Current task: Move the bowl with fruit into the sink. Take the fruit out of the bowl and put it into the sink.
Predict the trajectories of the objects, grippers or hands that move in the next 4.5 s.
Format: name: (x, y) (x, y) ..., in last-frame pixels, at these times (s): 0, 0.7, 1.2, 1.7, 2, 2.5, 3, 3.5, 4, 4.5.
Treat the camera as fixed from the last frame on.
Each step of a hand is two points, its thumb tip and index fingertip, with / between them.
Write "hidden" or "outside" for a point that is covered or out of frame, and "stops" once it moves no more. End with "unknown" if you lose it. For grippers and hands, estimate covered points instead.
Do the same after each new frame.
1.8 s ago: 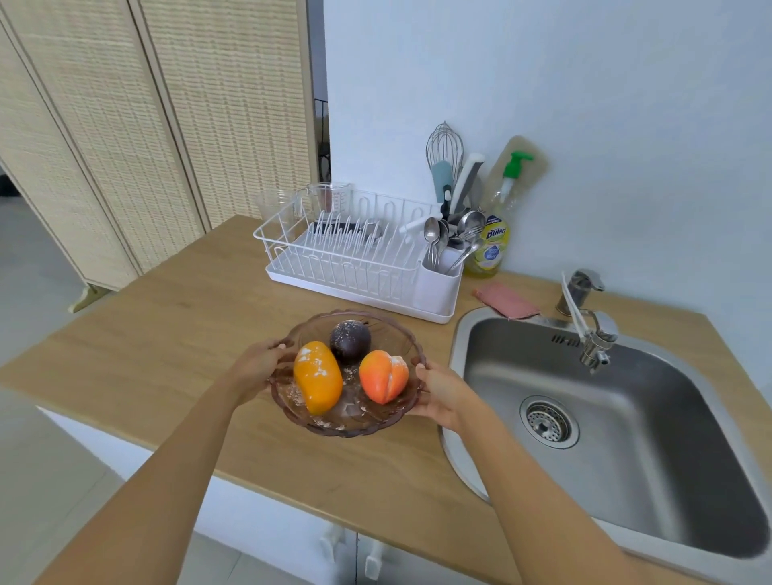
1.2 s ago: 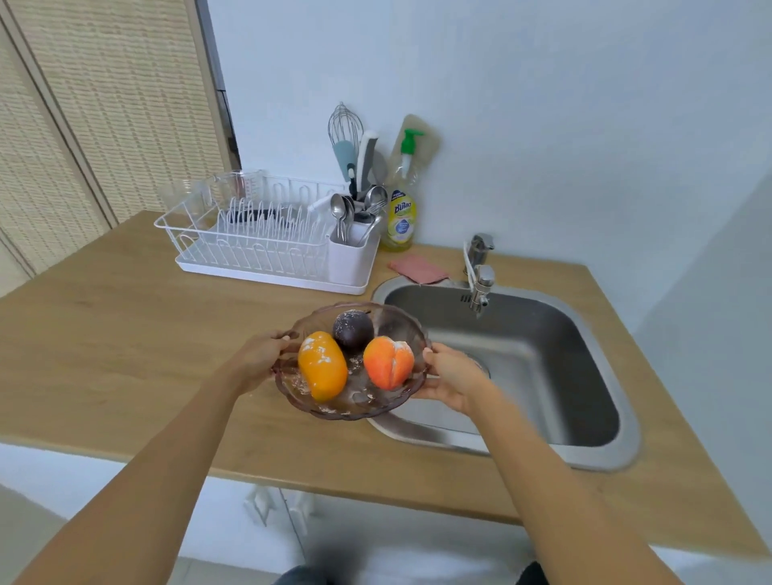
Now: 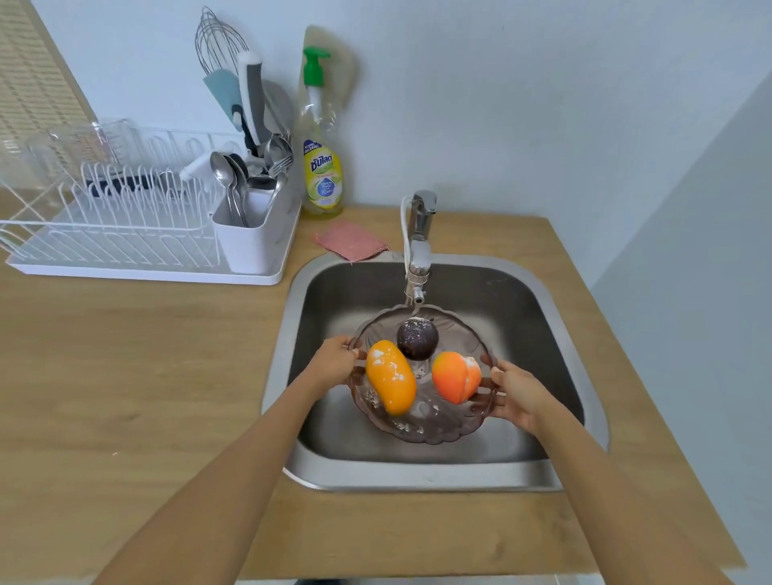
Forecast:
pinkish glass bowl: (422, 374) (420, 397) (420, 399) (420, 399) (419, 398) (417, 398) (416, 399) stops
yellow mango: (391, 376) (393, 403) (392, 410) (392, 406) stops
orange-red peach: (456, 376) (452, 398) (452, 404) (452, 402) (452, 400) (450, 400) (446, 386) (486, 327) (478, 328) (479, 327)
dark purple round fruit: (417, 338) (419, 361) (417, 367) (416, 362) stops
left hand: (356, 354)/(364, 354) (361, 389)/(358, 382) (357, 398)/(362, 390) (362, 383)/(366, 378) (363, 385)/(367, 381) (362, 388)/(368, 381) (360, 387)/(367, 381) (356, 383)/(358, 382) stops
right hand: (493, 373)/(482, 361) (491, 400)/(474, 384) (489, 402)/(475, 386) (487, 404)/(478, 387) (474, 375)/(486, 371) (435, 402)/(468, 397) (434, 404)/(458, 372) (469, 339)/(498, 322) (461, 336)/(490, 322) (464, 334)/(502, 316)

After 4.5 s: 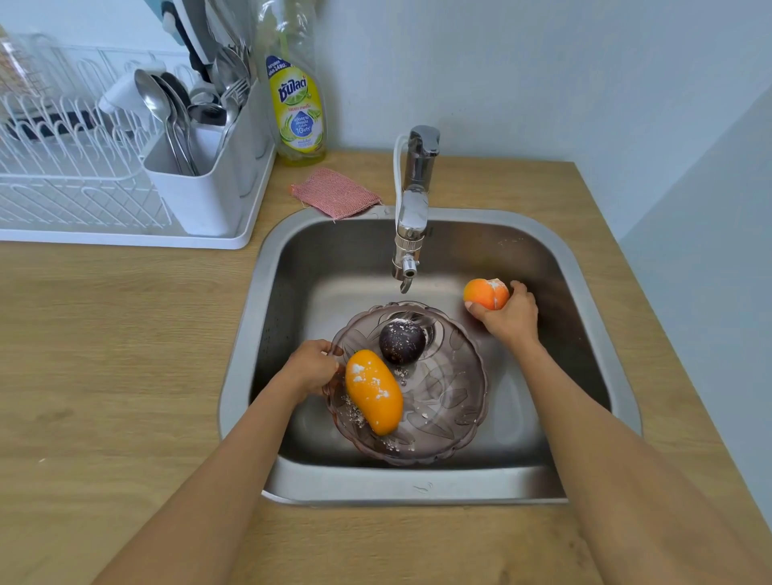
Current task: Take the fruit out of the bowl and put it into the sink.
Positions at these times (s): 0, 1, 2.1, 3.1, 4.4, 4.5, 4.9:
yellow mango: (374, 391) (374, 391) (374, 391) (374, 391) (372, 388) (381, 384) (447, 304)
dark purple round fruit: (402, 341) (400, 340) (504, 345) (507, 343) (498, 345) stops
right hand: (468, 305)/(513, 283) (387, 349)/(412, 326) (486, 349)/(519, 338) (500, 359)/(543, 353) (365, 412)/(392, 366) (375, 403)/(397, 372) (440, 325)/(464, 296)

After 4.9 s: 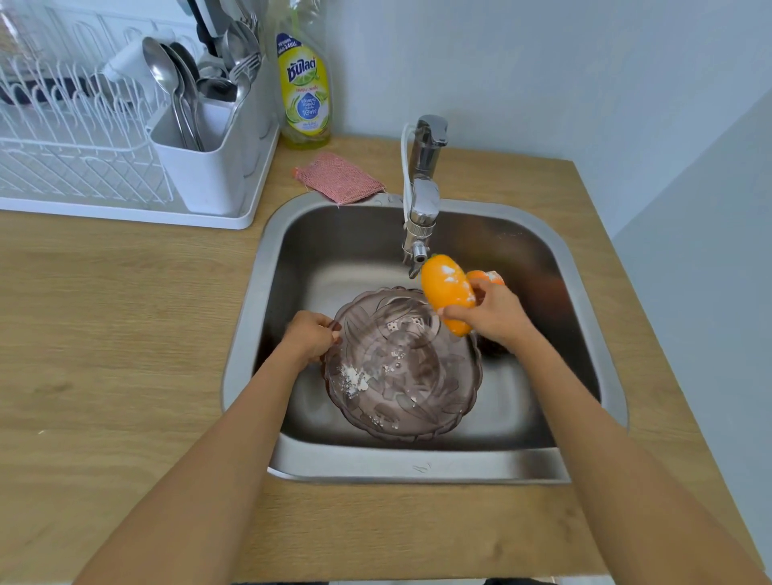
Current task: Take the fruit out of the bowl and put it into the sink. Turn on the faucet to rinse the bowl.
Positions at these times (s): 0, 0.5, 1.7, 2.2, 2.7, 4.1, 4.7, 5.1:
yellow mango: (449, 293) (429, 268) (421, 278) stops
right hand: (439, 313)/(463, 286) (428, 291)/(439, 256) (441, 276)/(442, 253) (461, 129)/(441, 154) (434, 137)/(430, 140) (439, 128)/(428, 130) stops

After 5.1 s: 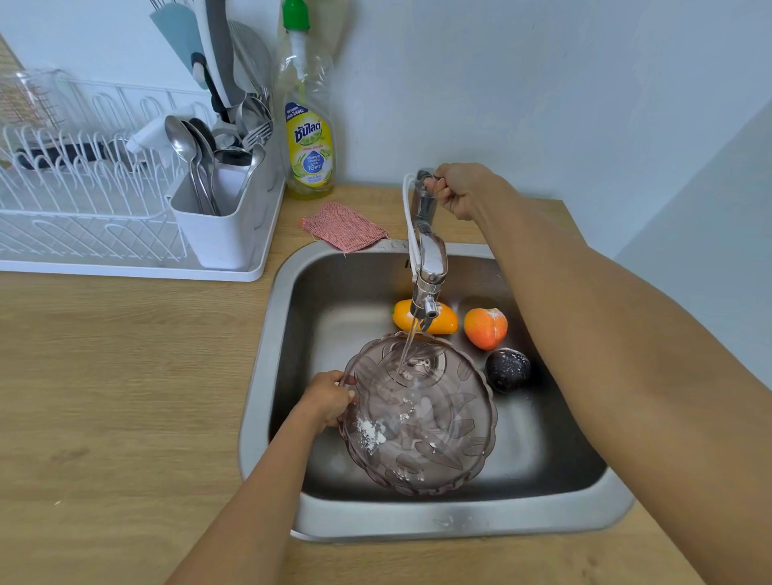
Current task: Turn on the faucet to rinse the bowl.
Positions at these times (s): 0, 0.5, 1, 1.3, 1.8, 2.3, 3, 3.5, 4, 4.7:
pinkish glass bowl: (417, 415) (417, 412) (404, 408) (410, 389) (411, 381) (419, 394) (411, 379) (410, 360) (429, 368) (418, 366)
left hand: (351, 391)/(358, 384) (349, 399)/(360, 392) (332, 395)/(347, 383) (334, 392)/(346, 375) (337, 356)/(349, 351) (347, 365)/(357, 358) (343, 356)/(347, 346) (343, 351)/(342, 335) (359, 378)/(355, 338) (417, 414)/(416, 387)
right hand: (438, 181)/(428, 182) (468, 247)/(455, 264) (477, 389)/(489, 380) (480, 402)/(469, 393) (475, 382)/(471, 366) (405, 425)/(394, 385) (443, 402)/(441, 380) (470, 383)/(499, 364) (481, 402)/(466, 386) (470, 407)/(450, 387)

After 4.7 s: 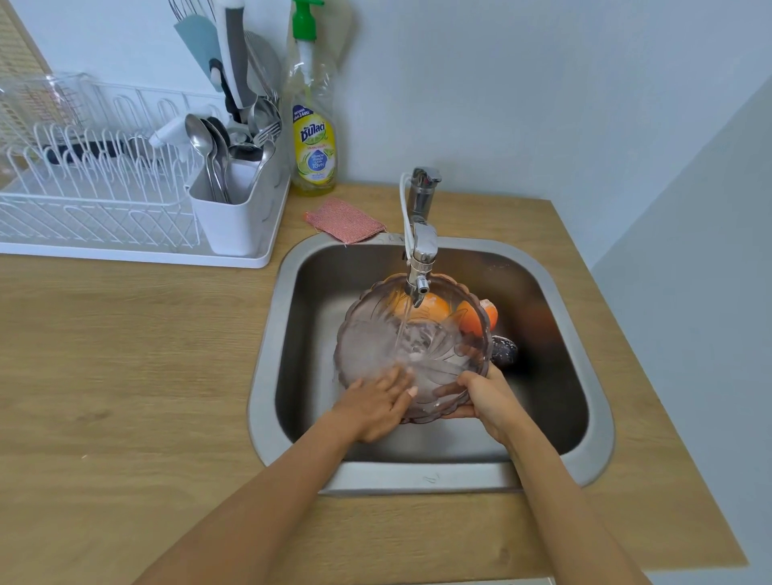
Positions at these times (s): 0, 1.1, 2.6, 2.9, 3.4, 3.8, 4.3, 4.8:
pinkish glass bowl: (413, 347) (430, 333) (420, 339) (419, 352) (426, 353) (424, 345) (444, 319) (426, 341)
left hand: (411, 391)/(411, 368) (433, 398)/(439, 372) (409, 397)/(423, 382) (371, 360)/(379, 328) (382, 358)/(388, 326) (404, 406)/(412, 391) (372, 371)/(356, 354) (369, 347)/(372, 350)
right hand: (459, 385)/(442, 366) (471, 374)/(480, 336) (449, 381)/(456, 346) (460, 391)/(449, 370) (464, 395)/(455, 367) (460, 381)/(460, 351) (477, 370)/(509, 315) (465, 390)/(455, 369)

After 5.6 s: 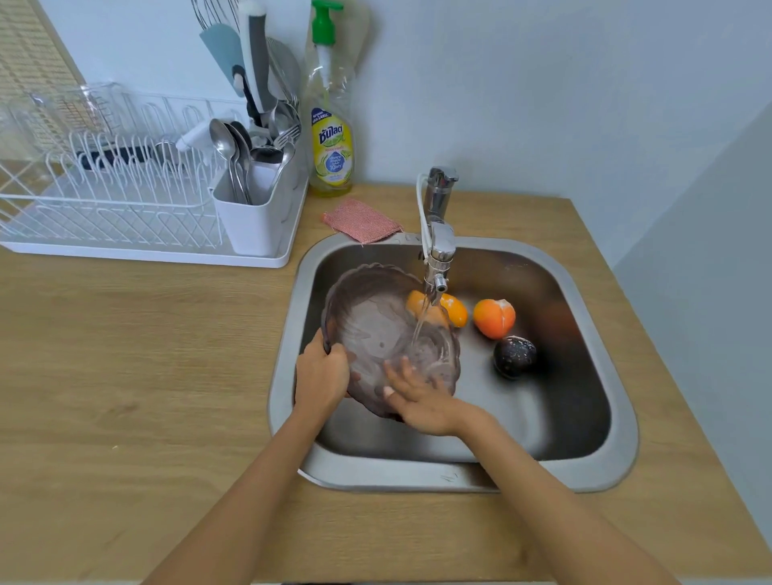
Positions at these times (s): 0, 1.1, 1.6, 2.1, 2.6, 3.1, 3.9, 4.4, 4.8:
pinkish glass bowl: (390, 341) (401, 361) (419, 373) (413, 372) (397, 346) (417, 347) (496, 340) (521, 326) (521, 323)
left hand: (339, 348)/(349, 332) (345, 361)/(359, 358) (358, 352)/(368, 349) (353, 353)/(360, 346) (346, 341)/(343, 320) (356, 357)/(362, 331) (375, 379)/(382, 384) (401, 387)/(402, 371) (396, 381)/(389, 344)
right hand: (387, 388)/(384, 361) (407, 370)/(401, 341) (378, 371)/(368, 340) (437, 370)/(430, 338) (422, 394)/(410, 389) (463, 386)/(462, 359) (513, 382)/(545, 339) (561, 383)/(598, 326) (560, 386)/(600, 327)

